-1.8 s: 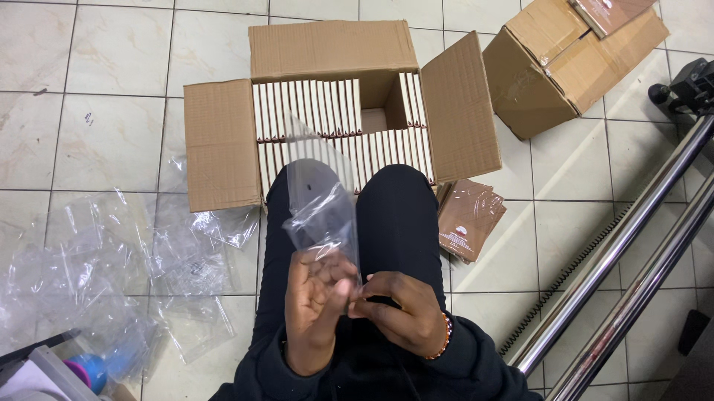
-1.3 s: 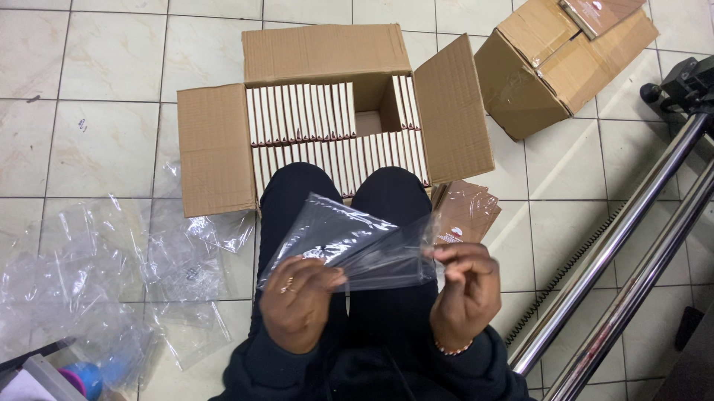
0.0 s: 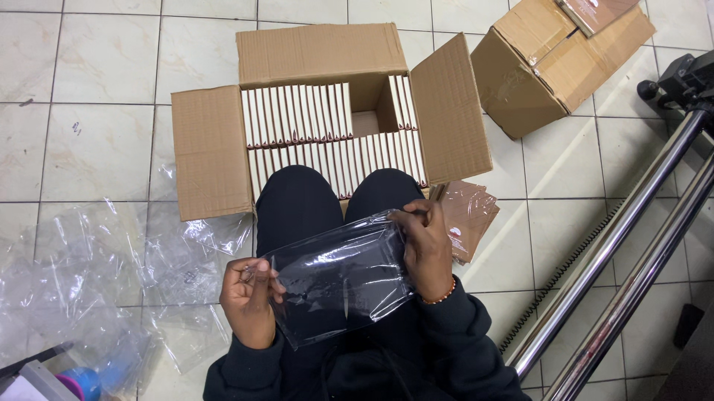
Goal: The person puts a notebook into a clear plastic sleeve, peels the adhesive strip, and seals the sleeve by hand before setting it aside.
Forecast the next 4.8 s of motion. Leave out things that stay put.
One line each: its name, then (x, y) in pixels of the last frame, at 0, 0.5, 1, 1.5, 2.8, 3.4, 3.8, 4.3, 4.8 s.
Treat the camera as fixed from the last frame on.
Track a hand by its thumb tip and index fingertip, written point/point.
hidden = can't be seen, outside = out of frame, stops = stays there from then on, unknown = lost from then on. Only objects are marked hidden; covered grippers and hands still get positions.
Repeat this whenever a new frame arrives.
clear plastic sleeve: (338, 278) (343, 279) (346, 285) (354, 243) (351, 286) (352, 293) (360, 294) (343, 295) (320, 210)
left hand: (265, 262)/(262, 265) (282, 284)/(278, 285) (256, 299)/(254, 300) (297, 274)/(233, 271) (375, 361)/(369, 351) (359, 356)/(352, 354) (385, 355)/(364, 353) (363, 372)/(350, 361) (321, 275)/(325, 291)
right hand: (409, 222)/(393, 215) (386, 225)/(405, 222) (437, 220)/(435, 221) (470, 261)/(472, 269) (414, 304)/(420, 296) (381, 306)/(412, 256) (406, 253)/(414, 241) (422, 323)/(398, 251) (389, 238)/(375, 244)

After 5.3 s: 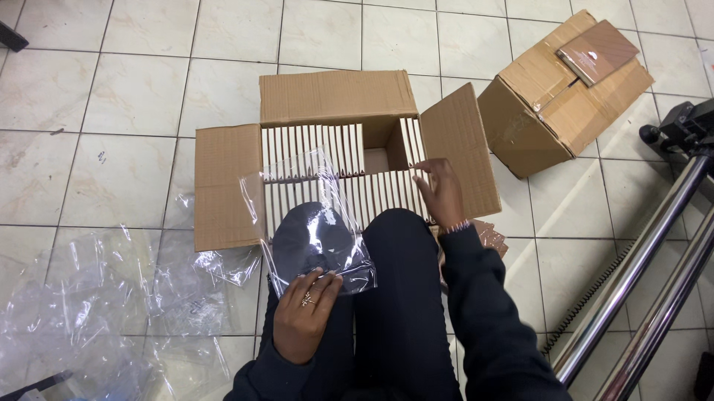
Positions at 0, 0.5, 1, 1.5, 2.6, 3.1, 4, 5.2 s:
clear plastic sleeve: (310, 225) (309, 214) (310, 212) (310, 212) (299, 214) (303, 224) (324, 226) (327, 217)
brown notebook with logo: (406, 143) (406, 143) (396, 137) (398, 136) (410, 331) (402, 333) (409, 316) (400, 301)
left hand: (333, 288)/(339, 277) (321, 283)/(338, 263) (327, 283)/(338, 262) (327, 283)/(337, 263) (293, 268)/(296, 264) (314, 272)/(315, 261) (332, 310)/(344, 288) (326, 310)/(334, 300)
right hand: (413, 178)/(414, 167) (410, 161)/(412, 156) (409, 164)/(402, 158) (398, 157)/(405, 139) (482, 341)/(468, 338) (450, 316)/(438, 292) (446, 318)/(456, 283) (444, 327)/(448, 298)

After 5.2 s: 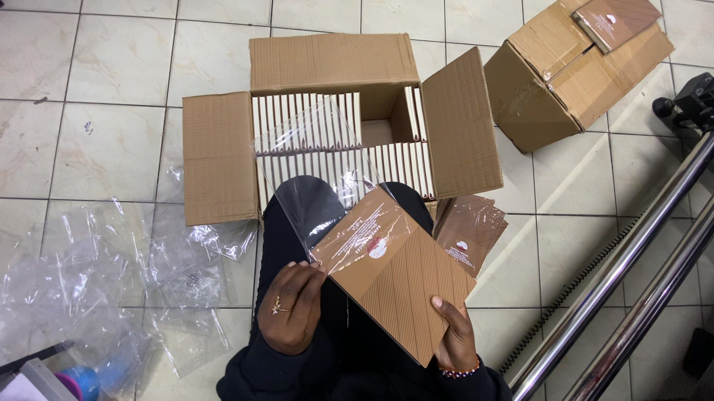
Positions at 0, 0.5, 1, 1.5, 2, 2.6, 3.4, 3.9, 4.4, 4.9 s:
clear plastic sleeve: (316, 187) (313, 183) (323, 189) (319, 181) (342, 169) (347, 155) (349, 157) (344, 182) (334, 182) (335, 185)
brown notebook with logo: (393, 274) (387, 276) (389, 282) (386, 279) (377, 274) (359, 283) (360, 256) (354, 261) (353, 244) (348, 247)
left hand: (314, 283)/(323, 272) (317, 290)/(327, 276) (304, 269)/(308, 261) (325, 292)/(332, 280) (334, 245)/(341, 233) (349, 235)/(355, 228) (369, 264)/(376, 248) (367, 270)/(372, 260) (324, 274)/(333, 268) (306, 270)/(310, 266)
right hand: (437, 300)/(443, 272) (426, 307)/(431, 283) (430, 312)/(434, 283) (423, 313)/(433, 284) (402, 324)/(418, 289) (383, 351)/(380, 351) (352, 285)/(353, 252) (368, 320)/(365, 312) (404, 295)/(431, 255) (404, 306)/(419, 250)

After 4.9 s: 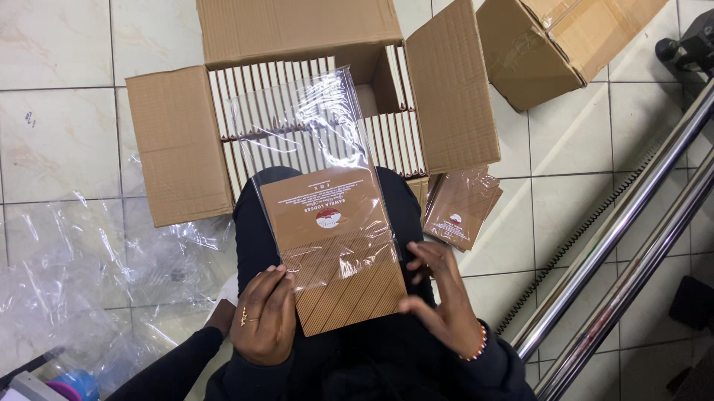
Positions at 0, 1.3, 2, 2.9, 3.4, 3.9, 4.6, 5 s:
clear plastic sleeve: (312, 180) (314, 178) (310, 183) (314, 182) (301, 192) (301, 202) (327, 233) (331, 230)
brown notebook with logo: (332, 250) (329, 249) (332, 250) (333, 248) (327, 247) (320, 241) (330, 243) (334, 242)
left hand: (288, 281)/(291, 275) (286, 273)/(290, 276) (308, 274)/(318, 257) (334, 275)/(342, 263) (335, 284)/(343, 274) (354, 275)/(363, 259) (386, 309)/(385, 300) (386, 320)/(385, 307)
right hand: (398, 309)/(412, 245) (360, 321)/(378, 257) (363, 319)/(386, 260) (346, 312)/(364, 337) (344, 317)/(340, 285) (340, 312)/(371, 323) (353, 314)/(358, 310) (354, 310)/(355, 294)

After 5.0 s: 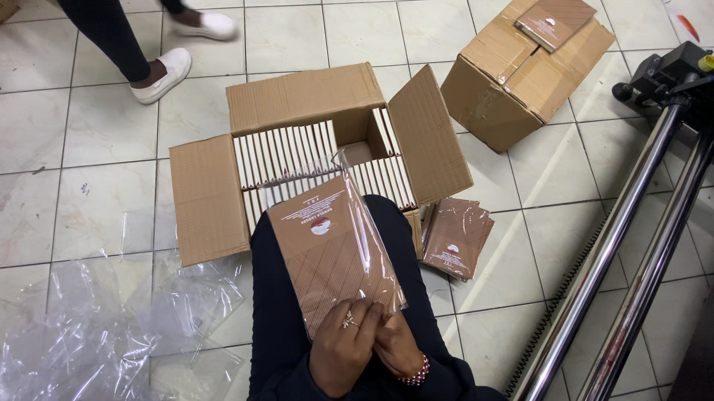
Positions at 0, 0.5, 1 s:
clear plastic sleeve: (332, 247) (400, 243) (336, 254)
brown notebook with logo: (335, 257) (397, 256) (337, 265)
left hand: (380, 313)/(379, 303) (393, 339)/(398, 332) (331, 338)/(322, 317)
right hand: (358, 325)/(359, 311) (387, 353)/(381, 347) (345, 331)/(333, 317)

